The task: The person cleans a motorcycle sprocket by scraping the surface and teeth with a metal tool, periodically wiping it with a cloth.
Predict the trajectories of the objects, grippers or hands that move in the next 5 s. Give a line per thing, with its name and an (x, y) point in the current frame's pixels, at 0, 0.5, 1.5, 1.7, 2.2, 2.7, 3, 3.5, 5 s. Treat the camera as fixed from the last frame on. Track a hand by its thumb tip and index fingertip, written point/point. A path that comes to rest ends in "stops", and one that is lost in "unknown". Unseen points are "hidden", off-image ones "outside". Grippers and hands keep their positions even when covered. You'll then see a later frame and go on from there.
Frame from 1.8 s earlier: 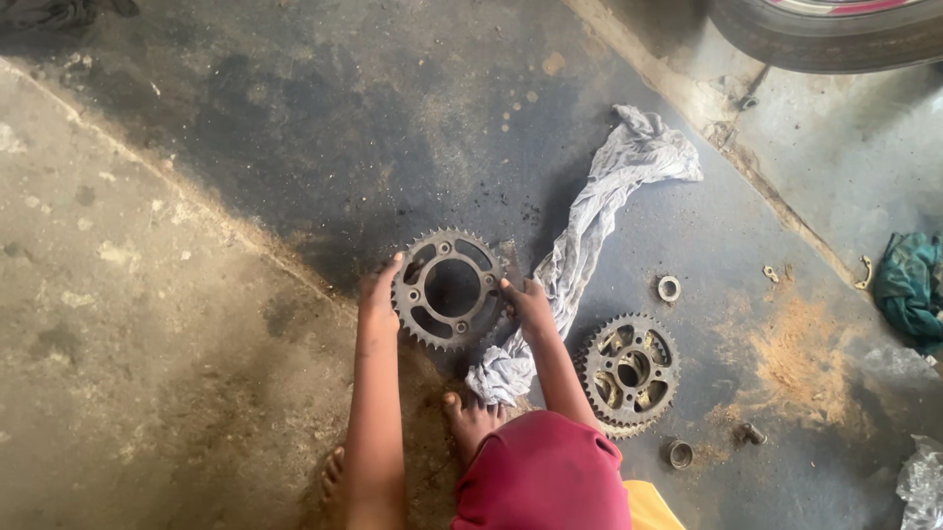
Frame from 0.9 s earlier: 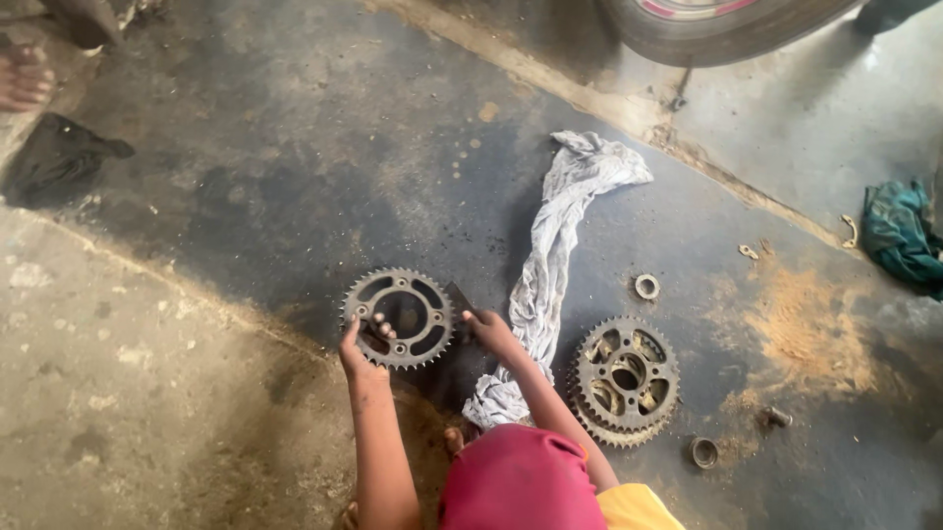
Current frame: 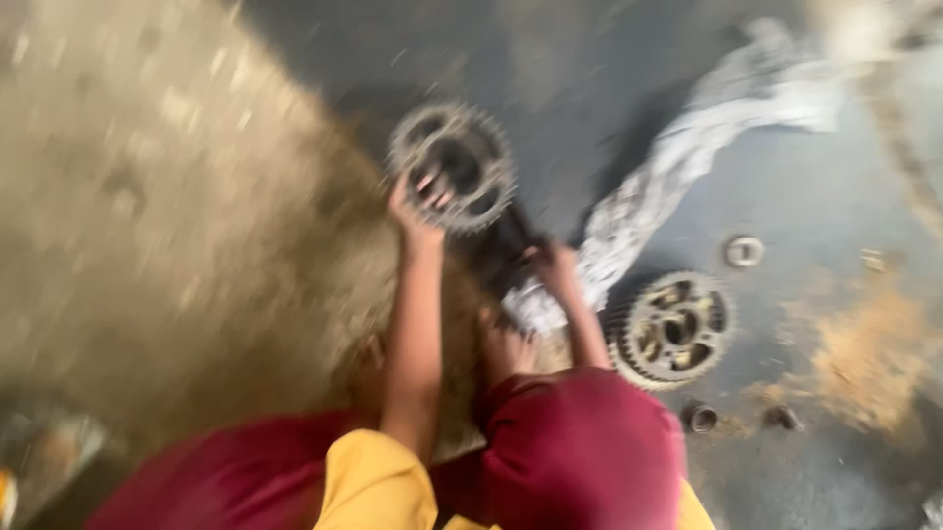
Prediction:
gray open-center sprocket: (451, 166) (443, 163) (439, 165) (435, 168) (439, 166) (432, 162) (438, 163) (441, 173) (442, 228)
flat metal scraper: (525, 231) (523, 224) (504, 187) (502, 175) (509, 178) (506, 201) (507, 193) (505, 182) (494, 193)
left hand: (401, 176)/(420, 158) (395, 170)/(413, 169) (416, 186)/(427, 176) (406, 183)/(419, 181) (401, 175)/(404, 184) (372, 150)/(389, 153) (389, 152)/(398, 155) (391, 147)/(407, 155) (419, 183)/(416, 176)
right hand: (529, 250)/(532, 233) (526, 249)/(530, 223) (515, 214)/(510, 189) (514, 199)/(508, 174) (518, 206)/(508, 177) (513, 227)/(506, 201) (513, 219)/(508, 193) (509, 204)/(504, 179) (505, 211)/(498, 193)

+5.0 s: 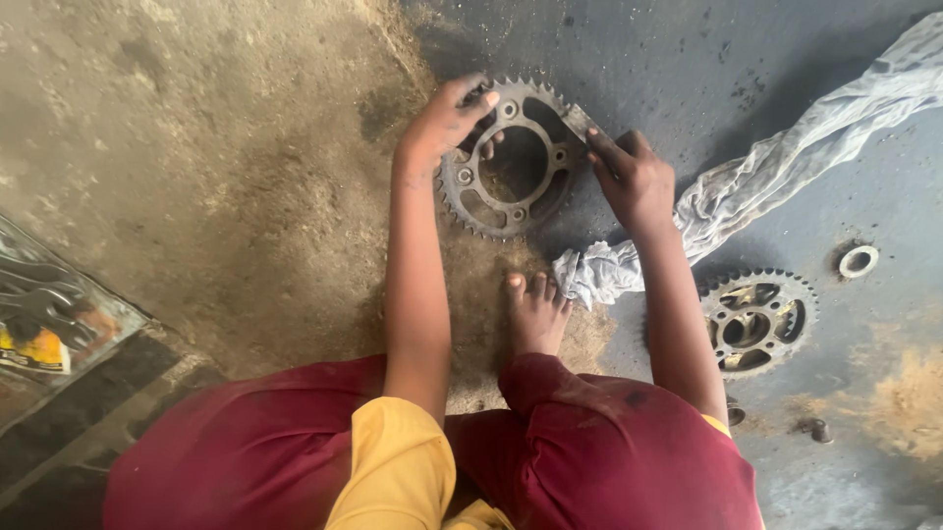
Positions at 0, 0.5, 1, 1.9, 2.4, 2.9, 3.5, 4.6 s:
gray open-center sprocket: (510, 159) (523, 176) (535, 157) (519, 143) (520, 141) (523, 142) (521, 141) (526, 130)
flat metal scraper: (586, 131) (549, 87) (706, 182) (596, 135) (587, 125) (606, 145) (587, 147) (594, 162)
left hand: (497, 97)/(494, 88) (521, 103)/(522, 113) (537, 96)/(513, 128) (508, 92)/(507, 67) (511, 81)/(514, 82) (512, 85)/(512, 96) (505, 84)/(509, 105) (511, 81)/(506, 56)
right hand: (592, 157)/(591, 132) (566, 122)/(566, 87) (680, 236)/(683, 197) (601, 173)/(601, 143) (593, 162)/(590, 131) (611, 173)/(609, 147) (590, 186)/(592, 156) (596, 199)/(599, 169)

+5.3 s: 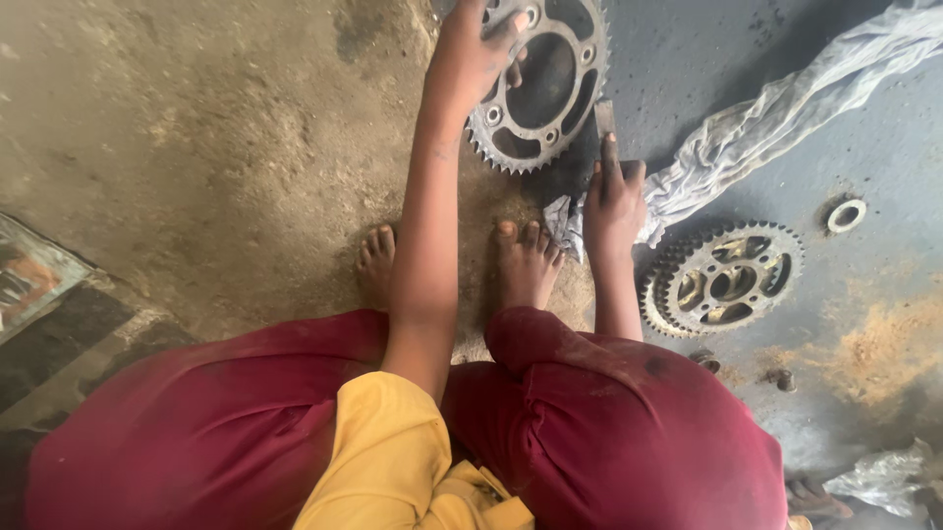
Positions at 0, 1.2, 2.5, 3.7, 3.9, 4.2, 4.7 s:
gray open-center sprocket: (536, 81) (539, 79) (535, 87) (558, 92) (544, 38) (511, 40) (536, 36)
flat metal scraper: (607, 128) (612, 113) (613, 37) (636, 81) (695, 102) (622, 122) (575, 134)
left hand: (522, 22)/outside (529, 24)/outside (521, 35)/outside (573, 57)/(574, 43) (549, 34)/(528, 43) (485, 9)/(467, 1) outside/(518, 4)
right hand: (600, 170)/(612, 139) (603, 155)/(615, 122) (622, 88)/(619, 54) (642, 125)/(667, 74) (666, 141)/(703, 91) (619, 173)/(626, 145) (571, 183)/(585, 143)

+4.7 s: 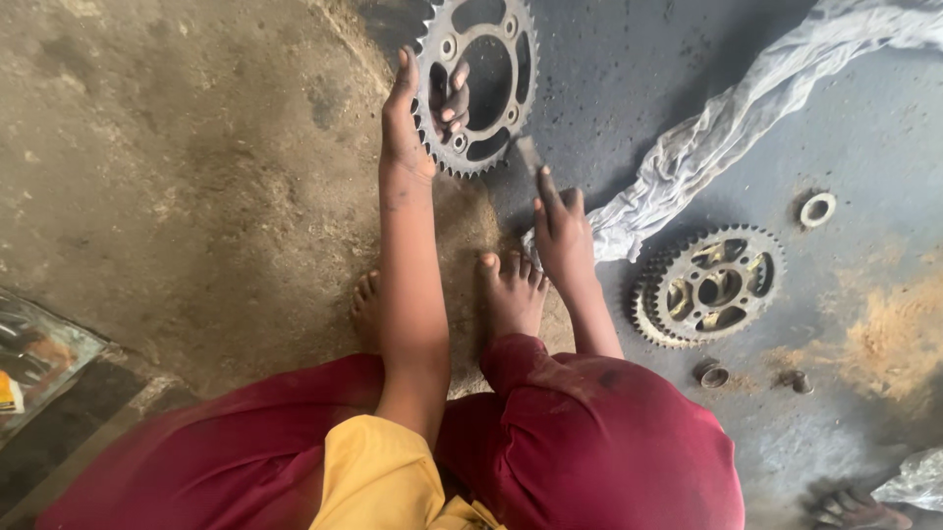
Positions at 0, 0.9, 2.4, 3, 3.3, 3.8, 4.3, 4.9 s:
gray open-center sprocket: (476, 82) (473, 86) (472, 88) (480, 93) (476, 95) (486, 103) (492, 115) (508, 125)
flat metal scraper: (533, 162) (544, 127) (545, 153) (629, 194) (706, 201) hidden hidden hidden
long grayish-white cloth: (710, 140) (710, 140) (710, 140) (710, 140) (710, 140) (704, 178) (705, 195) (705, 195)
left hand: (404, 56)/(458, 56) (418, 60)/(449, 51) (407, 92)/(433, 81) (416, 90)/(436, 84) (416, 95)/(441, 84) (427, 104)/(453, 95) (437, 113)/(455, 106) (454, 107)/(473, 105)
right hand: (537, 208)/(543, 169) (540, 168)/(547, 136) (563, 171)/(566, 155) (651, 209)/(652, 208) (716, 222)/(731, 223) (655, 277)/(676, 240) (418, 183)/(411, 136) (380, 174)/(380, 138)

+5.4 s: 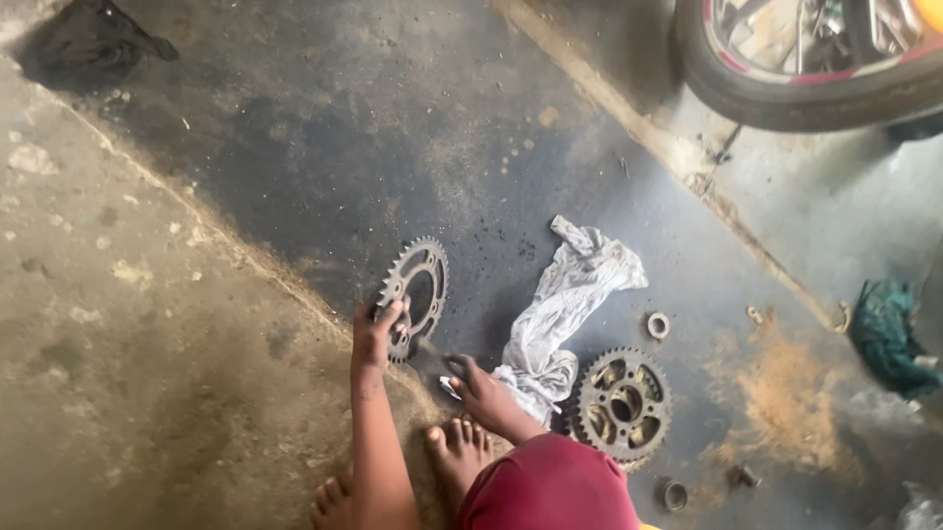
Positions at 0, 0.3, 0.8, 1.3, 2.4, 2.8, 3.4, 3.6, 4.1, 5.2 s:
gray open-center sprocket: (413, 299) (407, 288) (318, 285) (336, 292) (298, 324) (296, 328) (299, 330) (298, 329) (300, 323) (310, 317)
flat metal scraper: (436, 355) (430, 338) (430, 361) (412, 337) (378, 326) (375, 316) (347, 285) (356, 300) (379, 339) (406, 371)
left hand: (397, 299)/(402, 288) (408, 303)/(409, 292) (304, 305)/(305, 288) (349, 326)/(346, 317) (252, 349)/(268, 374) (250, 360)/(268, 381) (253, 362)/(271, 385) (257, 361)/(272, 381) (250, 357)/(267, 380) (247, 327)/(260, 350)
right hand: (456, 382)/(459, 358) (441, 369)/(434, 341) (439, 378)/(439, 364) (424, 372)/(419, 345) (391, 351)/(381, 326) (391, 344)/(375, 321) (376, 296)/(351, 285) (376, 292)/(355, 285) (423, 355)/(398, 336) (417, 388)/(410, 359)

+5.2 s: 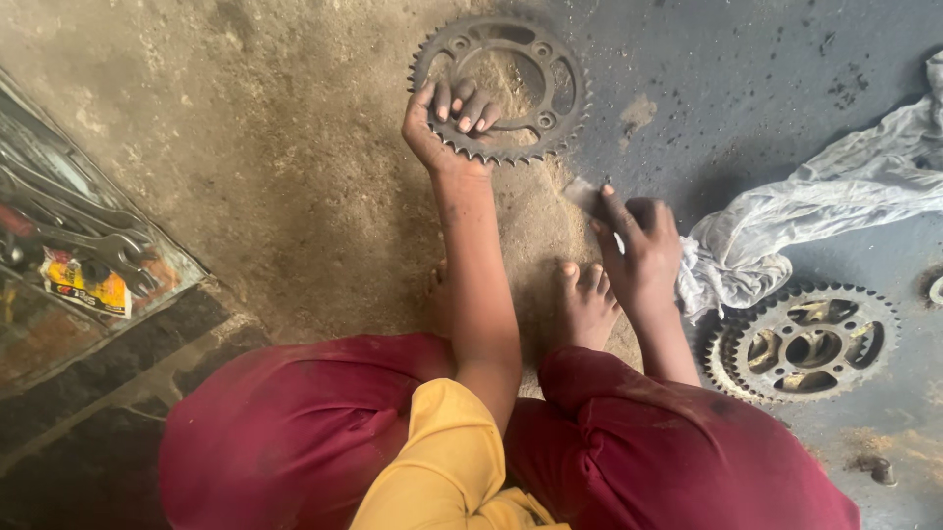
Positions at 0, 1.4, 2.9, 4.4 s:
gray open-center sprocket: (500, 90) (486, 104) (479, 96) (529, 98)
flat metal scraper: (591, 200) (593, 178) (575, 163) (628, 147)
left hand: (428, 80)/(436, 116) (429, 97)/(437, 128) (429, 102)/(435, 134) (503, 64)/(520, 71)
right hand: (595, 224)/(602, 188) (605, 205)/(612, 174) (588, 188)/(572, 202) (593, 163)/(615, 134)

